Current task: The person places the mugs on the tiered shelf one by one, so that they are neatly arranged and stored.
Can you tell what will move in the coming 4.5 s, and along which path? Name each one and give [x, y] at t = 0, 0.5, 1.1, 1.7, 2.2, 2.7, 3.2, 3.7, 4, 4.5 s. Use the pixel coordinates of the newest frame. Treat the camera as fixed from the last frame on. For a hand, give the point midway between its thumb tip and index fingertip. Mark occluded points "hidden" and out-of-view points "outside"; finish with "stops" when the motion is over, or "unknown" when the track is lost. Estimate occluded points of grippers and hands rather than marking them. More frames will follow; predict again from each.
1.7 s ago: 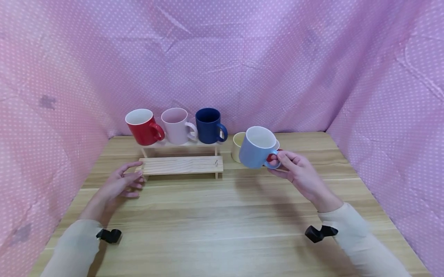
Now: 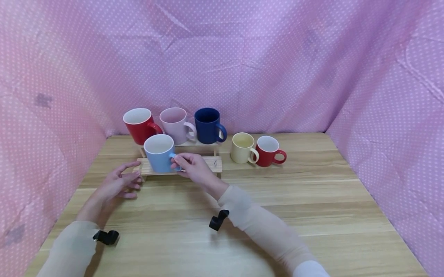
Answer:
right hand: [169, 159] [163, 161] [164, 163] [164, 163] [165, 162] [175, 166] [190, 168] [224, 158] [253, 150] [281, 146]

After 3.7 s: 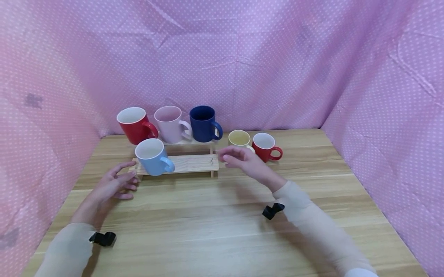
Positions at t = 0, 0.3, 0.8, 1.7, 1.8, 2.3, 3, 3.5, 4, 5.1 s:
red mug with white inside: [264, 147] [264, 147] [264, 147] [264, 147] [264, 147] [262, 147] [263, 148] [263, 148] [265, 149] [244, 155]
right hand: [219, 156] [248, 148] [277, 143] [275, 151] [275, 151] [274, 151] [274, 150] [274, 151] [277, 152] [258, 162]

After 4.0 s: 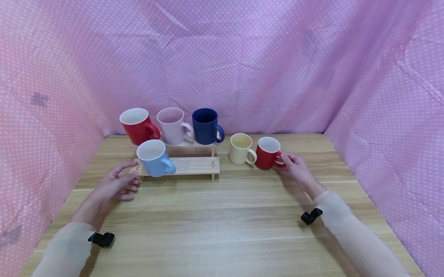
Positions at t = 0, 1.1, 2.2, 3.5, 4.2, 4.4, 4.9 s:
red mug with white inside: [268, 153] [245, 158] [198, 159] [183, 158] stops
right hand: [279, 156] [260, 166] [210, 164] [195, 164] stops

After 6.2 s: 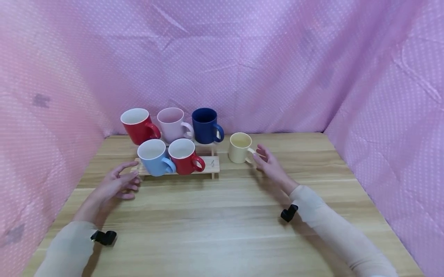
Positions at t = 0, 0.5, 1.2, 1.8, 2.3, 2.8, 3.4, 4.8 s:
pale yellow mug: [240, 148] [240, 148] [240, 148] [240, 149] [239, 148] [239, 155] [227, 157] [208, 158]
right hand: [255, 150] [252, 152] [249, 153] [249, 154] [248, 155] [250, 161] [242, 162] [220, 163]

